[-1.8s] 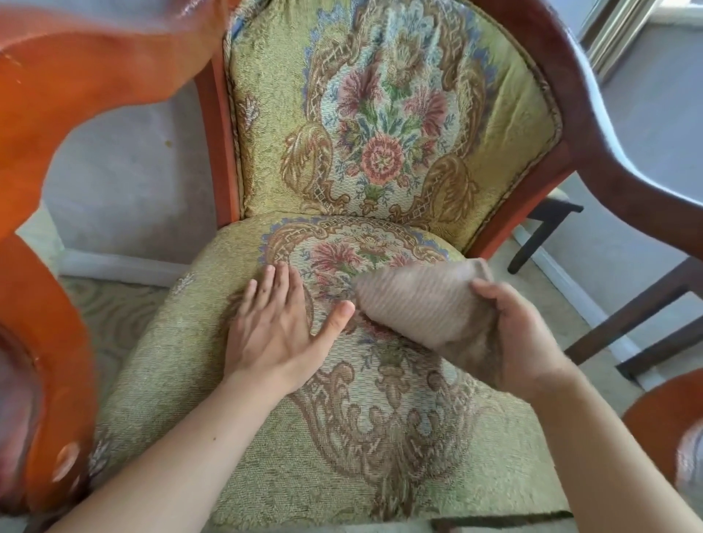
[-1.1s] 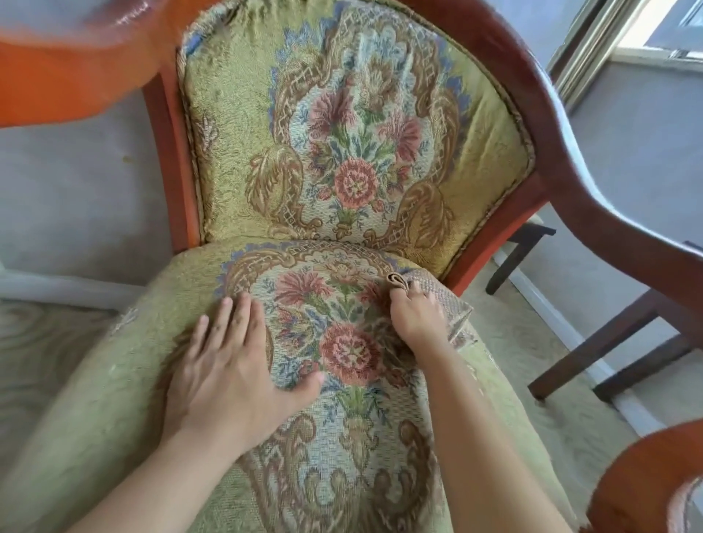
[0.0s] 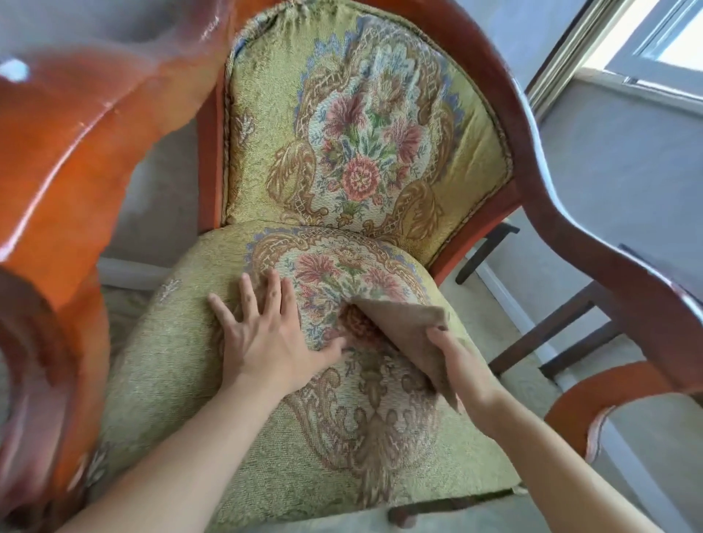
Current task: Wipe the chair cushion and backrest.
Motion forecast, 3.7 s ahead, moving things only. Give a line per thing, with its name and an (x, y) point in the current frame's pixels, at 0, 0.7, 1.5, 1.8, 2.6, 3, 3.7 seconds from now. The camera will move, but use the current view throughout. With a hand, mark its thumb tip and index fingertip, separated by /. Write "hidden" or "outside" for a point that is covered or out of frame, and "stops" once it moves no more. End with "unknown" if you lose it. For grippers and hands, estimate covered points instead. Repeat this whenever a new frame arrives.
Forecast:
brown textured cloth: (415, 339) (419, 295) (481, 271) (398, 269) (441, 167) (499, 86) (463, 57)
left hand: (346, 331)/(282, 270) (346, 330)/(290, 272) (353, 280)/(320, 242) (349, 280)/(324, 243) (389, 126)/(370, 80) (381, 73)/(368, 11) (366, 86)/(349, 21)
right hand: (427, 328)/(414, 343) (390, 286)/(390, 288) (496, 246)/(478, 255) (383, 278)/(371, 289) (482, 140)/(465, 147) (528, 60)/(508, 71) (434, 69)/(453, 39)

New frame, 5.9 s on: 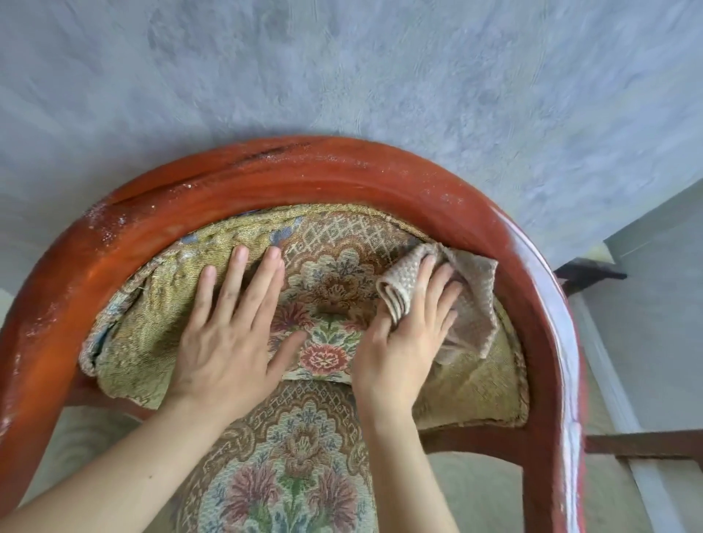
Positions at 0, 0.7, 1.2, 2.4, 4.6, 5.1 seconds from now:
brown textured cloth: (445, 299) (298, 256) (186, 313) (422, 291) hidden hidden
left hand: (303, 330)/(275, 261) (219, 396)/(198, 331) (184, 457)/(170, 410) (263, 322)/(222, 251) (378, 293)/(365, 223) (291, 239)/(251, 146)
right hand: (392, 317)/(442, 263) (242, 286)/(271, 219) (141, 371)/(139, 292) (366, 295)/(406, 244) unknown

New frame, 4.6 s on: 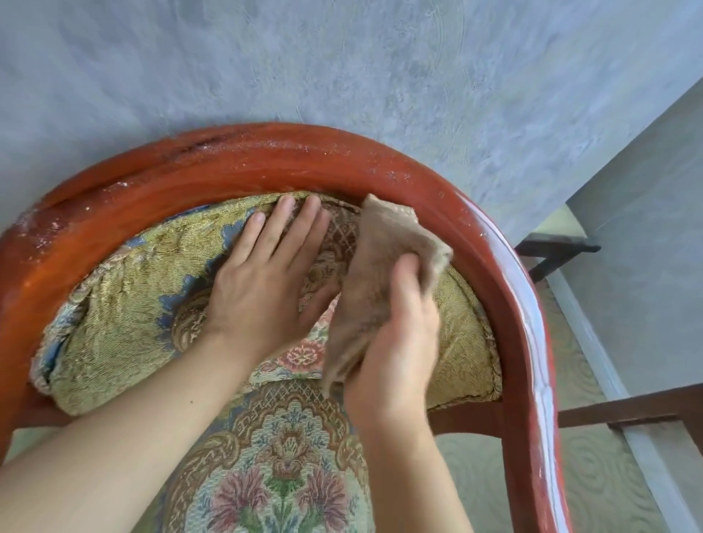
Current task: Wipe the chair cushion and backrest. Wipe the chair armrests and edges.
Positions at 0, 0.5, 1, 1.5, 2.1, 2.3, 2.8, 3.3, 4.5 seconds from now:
brown textured cloth: hidden hidden (509, 232) (402, 187) (225, 162) (225, 151) (202, 154) (111, 187) outside
left hand: (337, 278)/(320, 210) (233, 227)/(181, 135) (168, 217)/(126, 159) (163, 224)/(119, 170) (120, 210)/(113, 160) (139, 224)/(121, 150) (50, 334)/outside (4, 354)/outside outside

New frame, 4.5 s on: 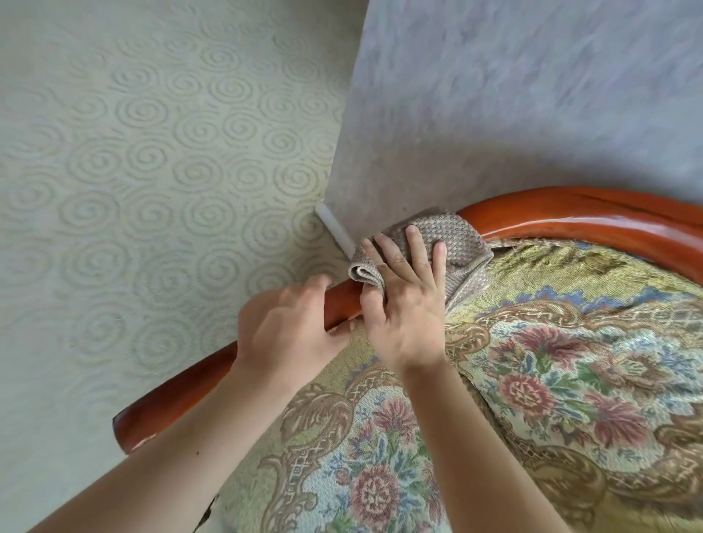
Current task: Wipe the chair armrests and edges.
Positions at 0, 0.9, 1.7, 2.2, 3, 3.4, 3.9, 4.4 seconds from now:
brown textured cloth: (426, 258) (277, 351) (338, 312) (489, 225) outside outside outside outside
left hand: (356, 314)/(330, 287) (215, 412)/(173, 382) (286, 340)/(265, 333) (420, 290)/(388, 244) (653, 231)/(612, 186) (586, 219)/(592, 187) (616, 237)/(592, 183) (622, 233)/(620, 169)
right hand: (374, 280)/(369, 240) (210, 393)/(220, 329) (292, 329)/(296, 293) (439, 230)/(450, 208) outside (646, 203)/(663, 188) outside outside

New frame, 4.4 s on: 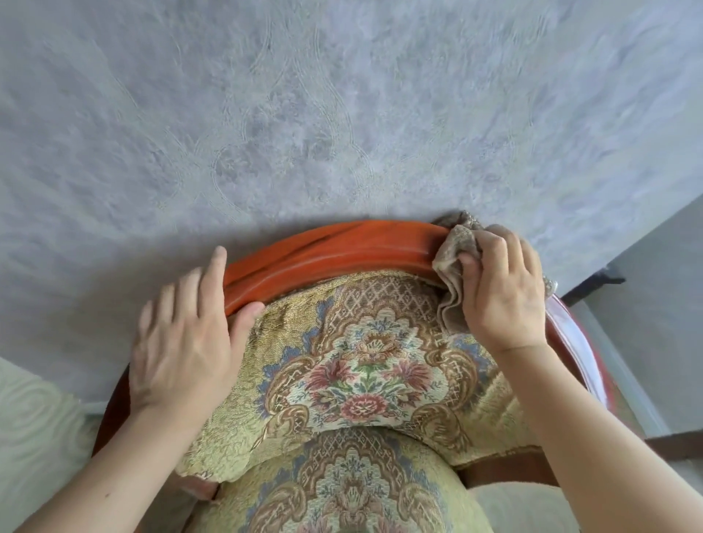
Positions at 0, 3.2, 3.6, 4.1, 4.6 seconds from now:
brown textured cloth: (481, 269) outside outside outside outside
left hand: (254, 298)/(208, 251) (557, 446)/(624, 430) outside outside outside
right hand: (469, 247)/(477, 236) outside outside outside outside

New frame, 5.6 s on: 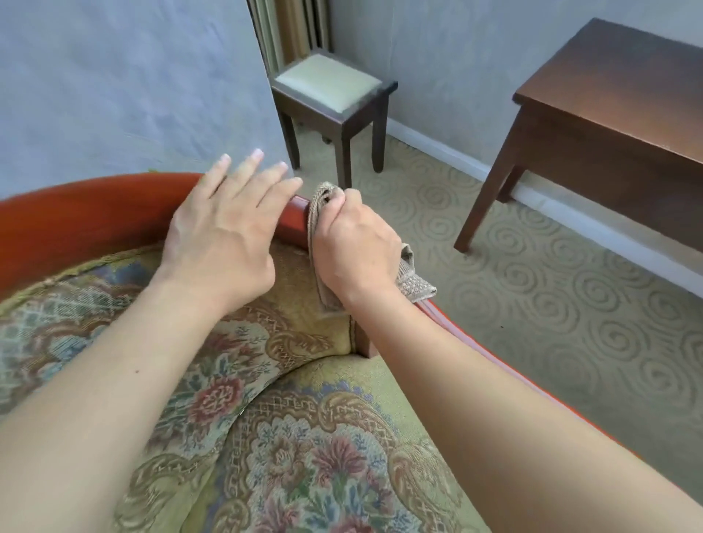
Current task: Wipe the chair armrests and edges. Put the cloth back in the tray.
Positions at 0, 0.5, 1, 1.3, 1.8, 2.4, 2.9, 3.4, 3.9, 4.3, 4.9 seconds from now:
brown textured cloth: (357, 253) (486, 374) (345, 243) (474, 365) (641, 486) (677, 514) outside hidden hidden hidden hidden
left hand: (256, 244)/(290, 174) (266, 255)/(301, 181) (265, 256)/(290, 183) (272, 255)/(296, 191) (462, 397)/(489, 346) (590, 490)/(592, 427) outside unknown
right hand: (338, 191)/(340, 213) (460, 323)/(472, 352) (336, 182)/(330, 208) (452, 313)/(456, 335) (627, 431)/(621, 462) (666, 464)/(662, 497) outside unknown

